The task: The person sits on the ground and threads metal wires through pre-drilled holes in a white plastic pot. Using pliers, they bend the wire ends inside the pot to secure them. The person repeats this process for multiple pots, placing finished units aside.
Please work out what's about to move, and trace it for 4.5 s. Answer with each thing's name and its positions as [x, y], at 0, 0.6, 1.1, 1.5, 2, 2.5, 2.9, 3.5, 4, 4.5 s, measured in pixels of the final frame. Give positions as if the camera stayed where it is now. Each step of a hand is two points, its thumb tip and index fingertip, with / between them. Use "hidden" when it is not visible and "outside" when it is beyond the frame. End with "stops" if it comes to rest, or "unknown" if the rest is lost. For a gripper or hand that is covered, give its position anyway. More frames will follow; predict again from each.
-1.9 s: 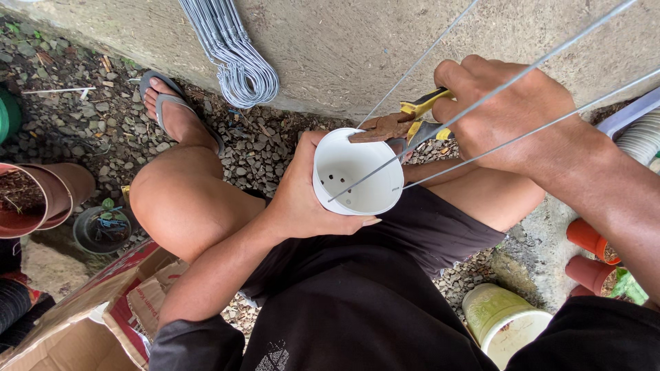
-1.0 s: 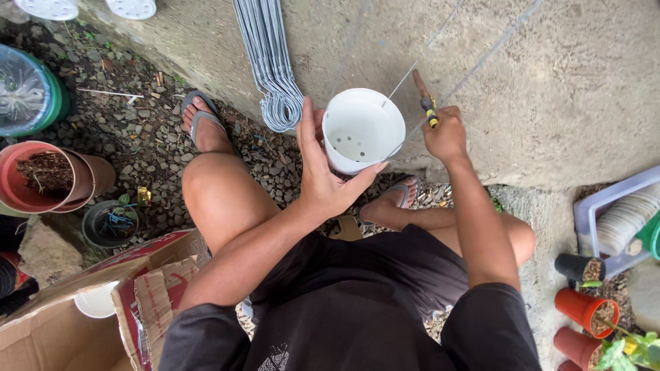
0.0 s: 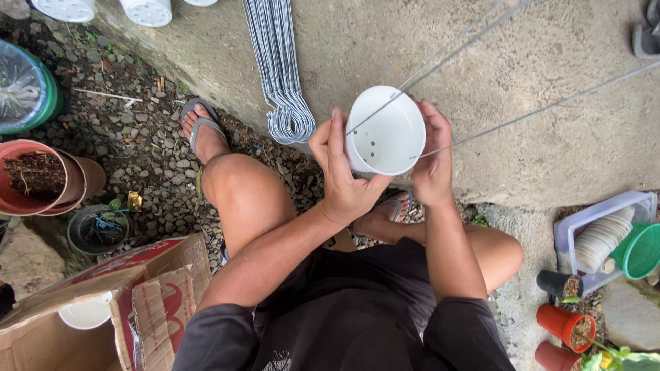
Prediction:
white plastic pot with wire hanger: [385, 131] [406, 179] [381, 182] [365, 163] [371, 163] [365, 158] [363, 156] [360, 153] [361, 159] [364, 163]
left hand: [394, 162]/[335, 116] [385, 229]/[342, 148] [387, 231]/[360, 146] [392, 199]/[338, 146] [391, 189]/[354, 153] [388, 184]/[339, 142] [388, 182]/[338, 142] [385, 181]/[335, 141] [389, 192]/[336, 149] [390, 192]/[335, 152]
right hand: [399, 161]/[425, 102] [412, 220]/[412, 126] [388, 223]/[399, 138] [408, 202]/[434, 187] [408, 205]/[407, 188] [394, 198]/[402, 180] [387, 196]/[396, 175] [407, 187]/[401, 178] [460, 210]/[489, 201] [389, 202]/[400, 181]

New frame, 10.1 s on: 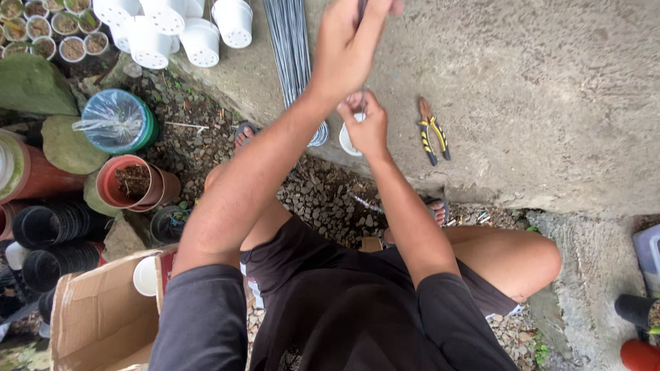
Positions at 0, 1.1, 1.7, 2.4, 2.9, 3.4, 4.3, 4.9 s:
white plastic pot with wire hanger: [352, 137] [351, 203] [363, 186] [338, 145] [306, 122] [266, 103] [194, 7] hidden
right hand: [325, 84]/[338, 86] [315, 163]/[331, 164] [336, 150]/[351, 148] [310, 84]/[325, 55] [378, 78]/[373, 62] [372, 130]/[368, 126] [360, 165]/[358, 165] [325, 131]/[328, 127]

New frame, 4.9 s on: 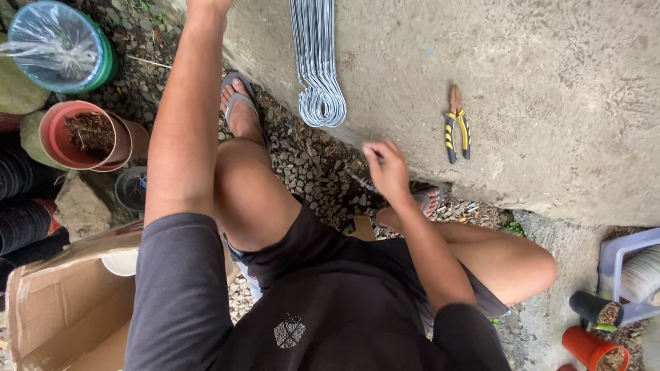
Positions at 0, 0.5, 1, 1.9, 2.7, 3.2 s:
three-strand metal wire hanger: hidden hidden hidden [331, 39] [333, 56] [330, 72]
right hand: [354, 137]/[357, 130] [327, 93]/[336, 96] [304, 115]/[309, 114] [333, 76]/[326, 78] [342, 85]/[336, 83] [321, 91]/[321, 89]

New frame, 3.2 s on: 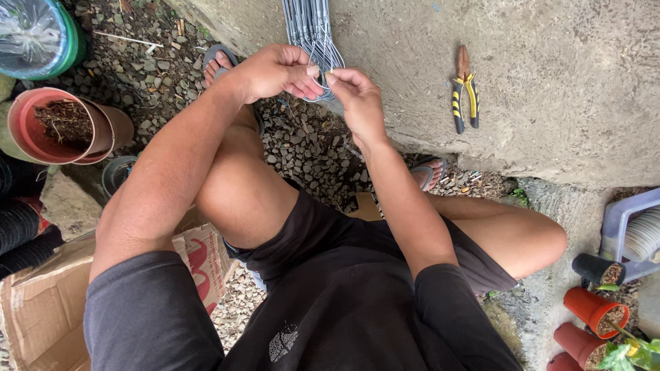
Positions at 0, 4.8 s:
three-strand metal wire hanger: [330, 36] [422, 72]
right hand: [322, 60]/[321, 57] [406, 152]/[397, 136]

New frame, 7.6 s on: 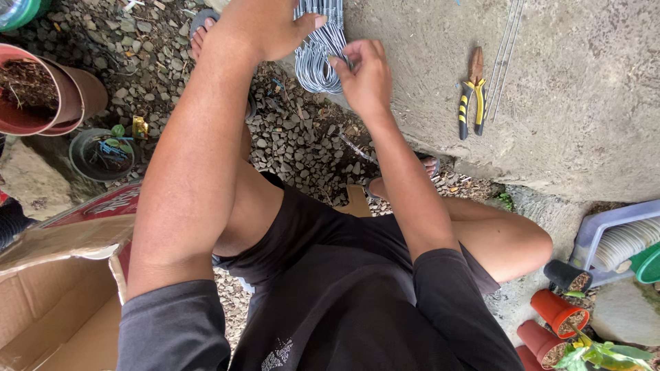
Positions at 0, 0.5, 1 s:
right hand: [314, 27]/[331, 20] [318, 27]/[327, 32] [332, 32]/[332, 38]

